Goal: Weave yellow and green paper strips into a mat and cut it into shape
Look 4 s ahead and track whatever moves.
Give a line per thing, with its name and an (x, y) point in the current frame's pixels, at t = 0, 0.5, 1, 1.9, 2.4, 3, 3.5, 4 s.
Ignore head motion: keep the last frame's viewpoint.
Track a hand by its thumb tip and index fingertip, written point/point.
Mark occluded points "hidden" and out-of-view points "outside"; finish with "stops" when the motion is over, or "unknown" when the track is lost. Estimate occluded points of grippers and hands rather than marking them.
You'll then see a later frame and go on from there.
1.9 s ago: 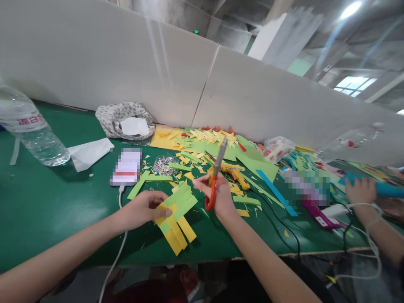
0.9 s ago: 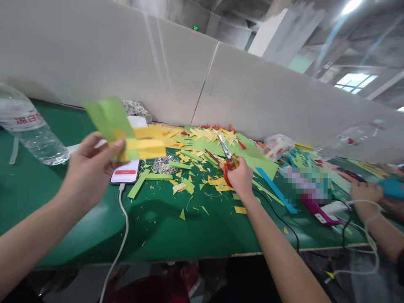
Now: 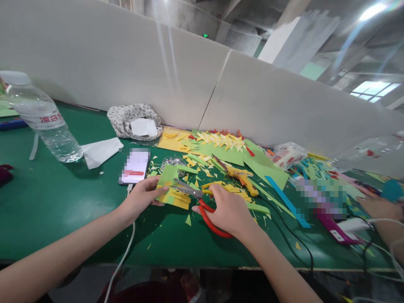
yellow and green woven paper mat: (172, 189) (173, 195) (172, 194) (174, 198) (175, 200) (177, 201) stops
right hand: (198, 204)/(210, 196) (196, 204)/(208, 195) (192, 206)/(203, 196) (190, 210)/(201, 200) (190, 211)/(205, 206) (189, 210)/(205, 205) (189, 211)/(206, 207) (188, 211)/(207, 208)

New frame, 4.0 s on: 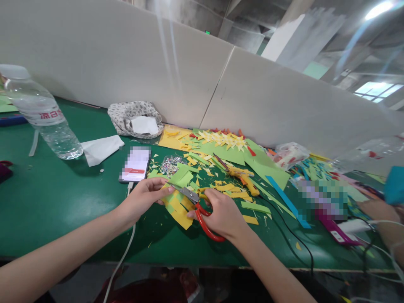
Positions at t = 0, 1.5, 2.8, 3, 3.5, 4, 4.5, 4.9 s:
yellow and green woven paper mat: (179, 202) (181, 195) (178, 186) stops
red and yellow handled scissors: (198, 200) (219, 181) (193, 199) stops
right hand: (189, 210)/(208, 207) (211, 184)/(219, 181) (188, 207)/(200, 196) (188, 207)/(200, 197) (187, 209)/(201, 200) (186, 209)/(201, 203) (186, 209)/(203, 207) (187, 208)/(204, 202)

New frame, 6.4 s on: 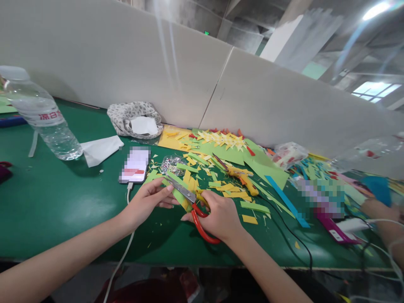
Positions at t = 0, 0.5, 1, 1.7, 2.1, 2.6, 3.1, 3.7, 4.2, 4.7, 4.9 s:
yellow and green woven paper mat: (180, 192) (181, 193) (182, 199) (177, 198) (171, 219) (174, 219) (171, 213) (180, 199) (183, 181) (177, 183) (179, 182)
red and yellow handled scissors: (194, 201) (193, 203) (195, 200) (211, 185) (210, 187) (206, 189) (239, 173) (217, 184) (216, 187) (205, 195) (205, 195)
left hand: (176, 186)/(177, 189) (178, 192)/(178, 194) (177, 189)/(176, 194) (169, 181)/(166, 184) (178, 192)/(169, 190) (182, 207)/(175, 198) (178, 202)/(172, 194) (177, 200)/(173, 183) (173, 186)/(170, 177) (178, 194)/(178, 190) (177, 193)/(177, 188)
right hand: (184, 213)/(204, 207) (182, 217)/(200, 207) (186, 210)/(205, 207) (196, 189)/(204, 190) (191, 197)/(202, 193) (184, 200)/(196, 194) (215, 175)/(224, 178) (196, 194)/(207, 188) (192, 194)/(204, 190) (180, 202)/(187, 196) (179, 203)/(186, 196)

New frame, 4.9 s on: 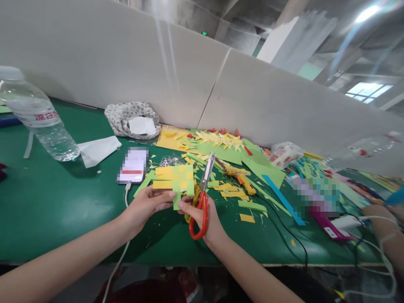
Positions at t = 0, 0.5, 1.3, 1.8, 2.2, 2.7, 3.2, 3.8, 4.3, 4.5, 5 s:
yellow and green woven paper mat: (177, 182) (165, 170) (159, 165) (160, 167) (159, 167) (160, 167) (159, 167) (158, 166) (158, 166) (155, 163) (154, 162)
red and yellow handled scissors: (203, 194) (214, 188) (187, 201) stops
left hand: (176, 192)/(175, 188) (167, 178)/(163, 175) (167, 180)/(163, 169) (170, 183)/(166, 173) (170, 183)/(168, 172) (170, 184)/(168, 173) (170, 184)/(168, 170) (170, 184)/(166, 166) (163, 175)/(163, 170) (164, 176)/(163, 168) (164, 176)/(164, 173)
right hand: (177, 203)/(184, 196) (191, 190)/(202, 191) (177, 210)/(190, 206) (176, 212)/(188, 204) (174, 212)/(187, 203) (174, 213)/(187, 204) (173, 213)/(190, 210) (176, 211)/(195, 211) stops

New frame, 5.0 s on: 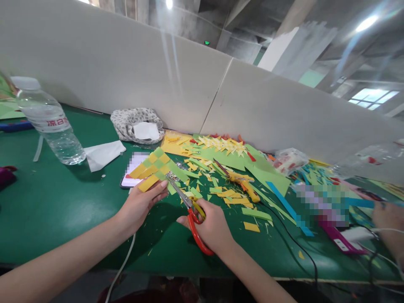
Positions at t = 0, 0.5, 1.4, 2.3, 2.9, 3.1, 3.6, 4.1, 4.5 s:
yellow and green woven paper mat: (158, 167) (162, 173) (158, 168) (181, 210) (186, 194) (179, 193) (178, 199) (159, 175) (162, 182)
red and yellow handled scissors: (191, 207) (190, 208) (192, 206) (210, 194) (219, 194) (211, 197) (218, 194) (194, 202) (192, 202)
left hand: (168, 182)/(167, 178) (172, 187)/(171, 185) (167, 180)/(165, 177) (179, 206)/(175, 207) (181, 201)/(179, 196) (176, 193)/(176, 189) (181, 204)/(179, 197) (165, 178)/(163, 174) (170, 185)/(168, 179)
right hand: (180, 216)/(198, 217) (180, 217)/(195, 216) (182, 215)/(201, 214) (191, 209)/(201, 201) (196, 198)/(207, 196) (188, 205)/(200, 201) (195, 198)/(205, 197) (187, 210)/(199, 202) (183, 211)/(198, 203)

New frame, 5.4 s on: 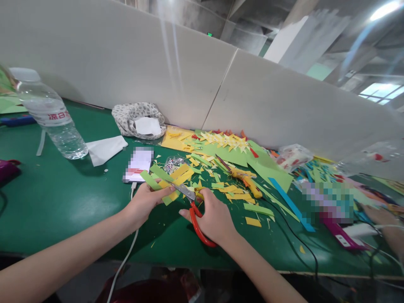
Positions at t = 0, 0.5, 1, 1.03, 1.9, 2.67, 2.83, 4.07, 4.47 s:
yellow and green woven paper mat: (169, 182) (170, 183) (170, 184) (170, 184) (168, 185) (177, 192) (180, 196) (181, 209) (178, 211)
red and yellow handled scissors: (193, 199) (193, 200) (194, 201) (194, 201) (194, 202) (209, 187) (212, 185) (207, 190) (207, 190)
yellow hot glue gun: (245, 178) (245, 178) (245, 178) (245, 178) (245, 178) (245, 178) (245, 178) (223, 182) (202, 195)
left hand: (177, 186)/(175, 178) (178, 187)/(176, 181) (179, 187)/(176, 180) (179, 187)/(176, 180) (180, 188)/(177, 181) (165, 185)/(176, 183) (166, 188)/(179, 188) (175, 208)/(177, 210) (171, 206)/(174, 209)
right hand: (186, 209)/(198, 199) (186, 210)/(198, 199) (186, 210)/(198, 204) (186, 210)/(198, 204) (185, 211)/(203, 210) unknown

